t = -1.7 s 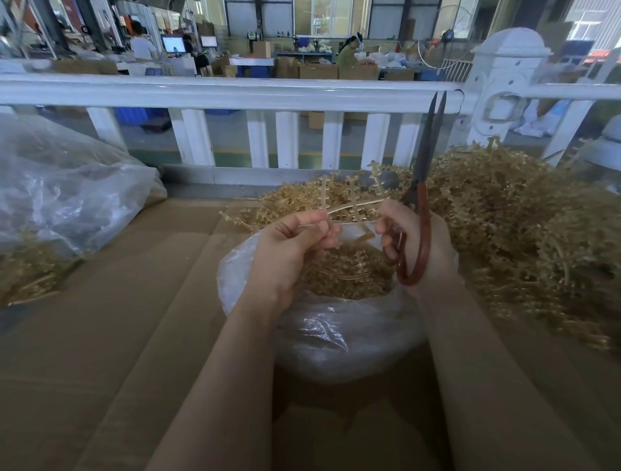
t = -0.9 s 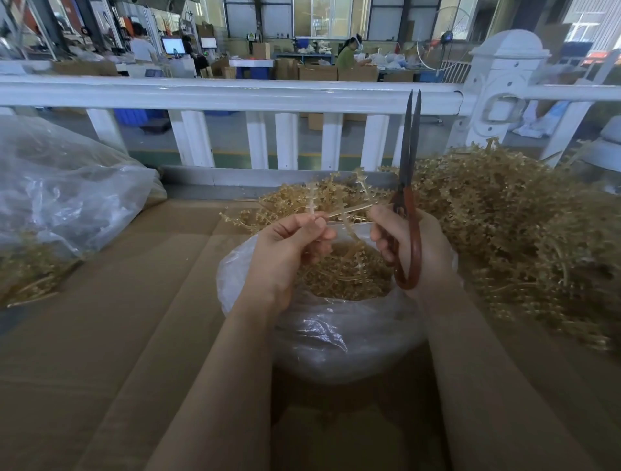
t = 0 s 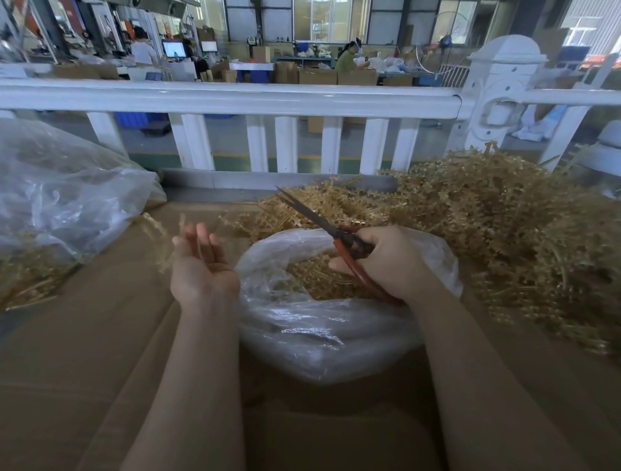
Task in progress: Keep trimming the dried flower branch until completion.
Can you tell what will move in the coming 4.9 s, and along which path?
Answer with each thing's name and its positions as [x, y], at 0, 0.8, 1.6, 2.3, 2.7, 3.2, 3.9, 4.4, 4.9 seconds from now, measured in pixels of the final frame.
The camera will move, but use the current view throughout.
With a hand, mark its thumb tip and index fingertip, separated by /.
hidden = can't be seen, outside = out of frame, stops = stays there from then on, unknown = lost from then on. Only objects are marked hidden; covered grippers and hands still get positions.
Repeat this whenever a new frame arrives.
red-handled scissors: [347, 240] [357, 218] [395, 199] [385, 199] [393, 196] [372, 204] [371, 203] [369, 204] [345, 230]
golden flower branch: [169, 243] [194, 251] stops
golden flower branch: hidden hidden [338, 234] [323, 224] [340, 232] [338, 227] [324, 231] [316, 227] [274, 223]
left hand: [181, 234]/[190, 226] [330, 265]/[312, 259] [337, 241]/[315, 223] [316, 231]/[313, 215] [319, 216]/[323, 202] [342, 245]/[330, 244] [348, 249]/[347, 246] [337, 238]/[329, 245] [305, 218]/[309, 225]
right hand: [325, 262]/[345, 259] [342, 232]/[354, 239] [362, 215]/[365, 219] [362, 209]/[354, 231] [361, 216]/[362, 219] [345, 225]/[347, 227] [339, 230]/[347, 226] [339, 231]/[347, 231] [324, 252]/[341, 241]

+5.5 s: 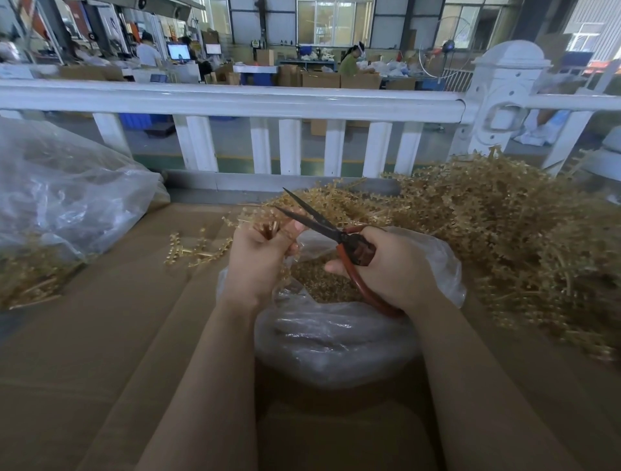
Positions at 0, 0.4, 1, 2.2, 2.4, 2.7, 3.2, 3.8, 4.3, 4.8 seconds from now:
golden flower branch: [274, 222] [274, 222] [273, 224] [278, 229] [278, 229] [284, 239] [285, 240] [289, 238] [288, 233] [295, 248]
left hand: [300, 221]/[300, 231] [302, 221]/[304, 227] [300, 220]/[302, 231] [308, 233]/[315, 238] [307, 234]/[312, 239] [312, 247]/[319, 244] [311, 248]/[315, 242] [303, 237]/[306, 237] [300, 231]/[302, 235] [303, 221]/[306, 230]
right hand: [322, 262]/[345, 253] [322, 264]/[349, 260] [323, 264]/[349, 262] [327, 268]/[353, 264] [327, 268]/[353, 265] [329, 271]/[344, 256] [327, 273]/[353, 266] [330, 269]/[357, 264] [333, 266]/[361, 266] [334, 262]/[364, 267]

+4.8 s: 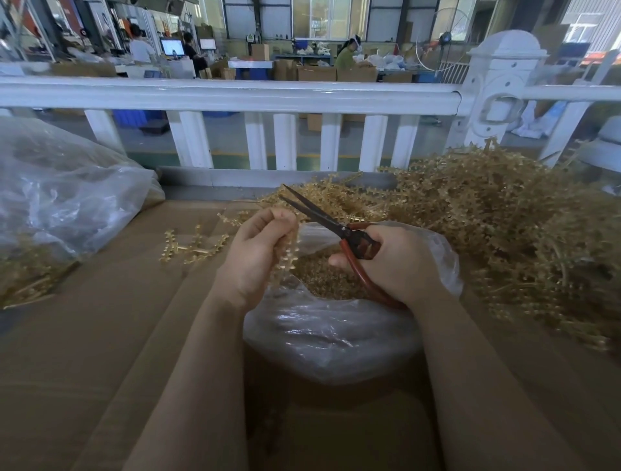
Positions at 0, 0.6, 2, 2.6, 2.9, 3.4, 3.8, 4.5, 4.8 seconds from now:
red-handled scissors: [347, 235] [352, 214] [340, 231] [340, 232] [340, 231] [340, 233] [341, 233] [350, 218] [339, 229]
golden flower branch: [289, 243] [319, 238] [304, 229] [306, 230] [308, 231] [306, 230] [307, 230] [308, 222] [311, 230]
left hand: [297, 216]/[299, 225] [314, 225]/[312, 223] [300, 219]/[304, 227] [300, 220]/[305, 223] [304, 222]/[307, 229] [296, 221]/[300, 217] [294, 213]/[301, 217] [293, 214]/[295, 211] [305, 222]/[310, 219]
right hand: [328, 257]/[359, 261] [327, 234]/[334, 245] [319, 251]/[338, 238] [318, 256]/[345, 252] [315, 257]/[347, 254] [315, 260]/[350, 257] [316, 259]/[355, 261] [327, 240]/[342, 234] [315, 255]/[336, 234]

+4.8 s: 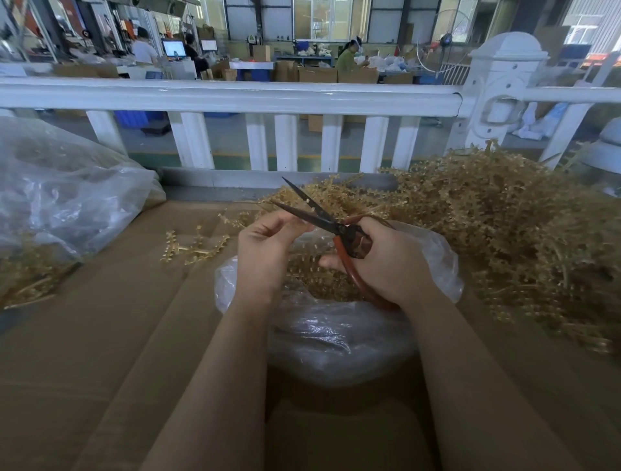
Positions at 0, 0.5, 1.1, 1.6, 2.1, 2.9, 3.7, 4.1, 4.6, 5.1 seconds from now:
red-handled scissors: [342, 230] [342, 229] [341, 228] [342, 227] [352, 214] [408, 185] [371, 193] [389, 184] [377, 190] [365, 193]
golden flower branch: [313, 230] [316, 230] [317, 232] [318, 231] [321, 236] [358, 204] [336, 220] [340, 207] [330, 215] [313, 212]
left hand: [307, 222]/[312, 220] [307, 218]/[314, 218] [312, 223]/[317, 224] [311, 223]/[315, 221] [307, 218]/[313, 217] [344, 227]/[349, 244] [335, 238]/[312, 221] [346, 225]/[348, 232] [334, 232]/[338, 236] [332, 231]/[336, 235]
right hand: [318, 256]/[338, 235] [316, 254]/[338, 236] [317, 251]/[339, 236] [318, 249]/[339, 237] [329, 233]/[345, 241] [368, 202]/[362, 209] [341, 230]/[351, 222] [354, 217]/[358, 210] [343, 224]/[355, 216] [336, 223]/[351, 217]

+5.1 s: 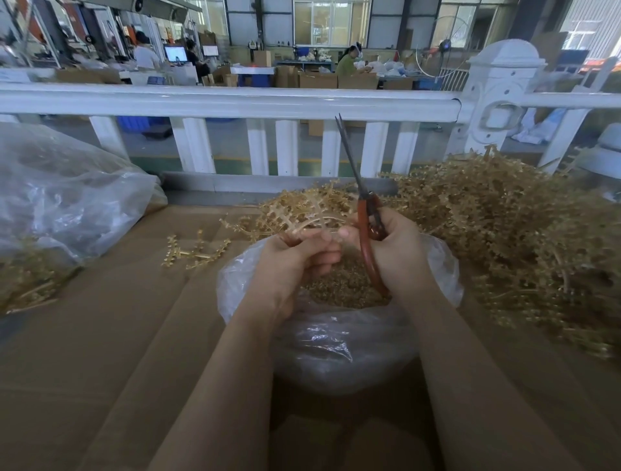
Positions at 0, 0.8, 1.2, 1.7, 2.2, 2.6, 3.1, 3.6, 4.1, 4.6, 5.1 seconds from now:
red-handled scissors: [365, 198] [334, 236] stops
golden flower branch: [313, 218] [263, 204] [257, 202] [257, 202] [267, 209] [266, 210] [266, 210] [265, 207] [273, 214] [273, 211] [272, 210]
left hand: [331, 236]/[336, 240] [290, 219]/[291, 221] [285, 217]/[285, 220] [285, 216]/[278, 214] [291, 220]/[294, 221] [291, 222]/[292, 222] [296, 219]/[301, 220] [292, 221]/[286, 215] [296, 227]/[297, 224] [297, 222]/[301, 219] [295, 222]/[298, 217]
right hand: [336, 228]/[351, 222] [315, 260]/[331, 246] [313, 260]/[333, 245] [314, 261]/[332, 249] [317, 258]/[337, 243] [318, 257]/[339, 243] [318, 258]/[335, 247] [317, 259]/[335, 244] [320, 253]/[341, 245] [319, 260]/[338, 246] [319, 253]/[344, 249]

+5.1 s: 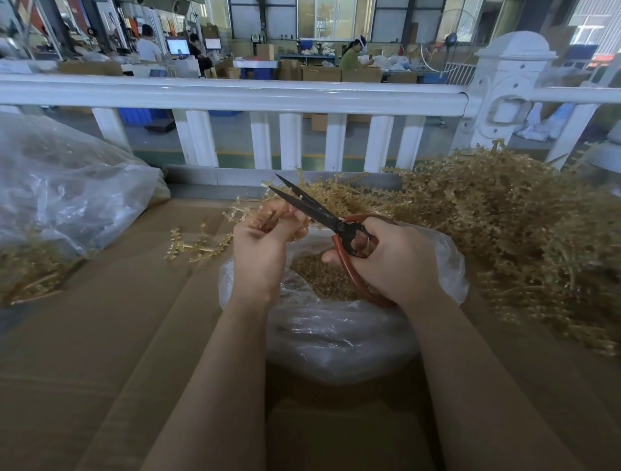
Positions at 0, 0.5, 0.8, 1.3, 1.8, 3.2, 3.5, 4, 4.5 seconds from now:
red-handled scissors: [343, 229] [343, 228] [343, 228] [355, 209] [355, 204] [344, 226] stops
golden flower branch: [277, 203] [278, 203] [279, 203] [289, 201] [314, 212] [303, 212] stops
left hand: [299, 215]/[303, 210] [300, 216]/[300, 215] [300, 217]/[303, 217] [310, 216]/[311, 211] [338, 228]/[329, 223] [304, 213]/[299, 216] [303, 212]/[302, 216] [300, 207]/[300, 210] [301, 210]/[306, 211]
right hand: [324, 248]/[348, 244] [323, 250]/[351, 250] [324, 252]/[355, 259] [333, 230]/[349, 250] [341, 229]/[346, 243] [323, 247]/[346, 236] [322, 249]/[341, 240] [323, 252]/[346, 248] [321, 253]/[349, 251]

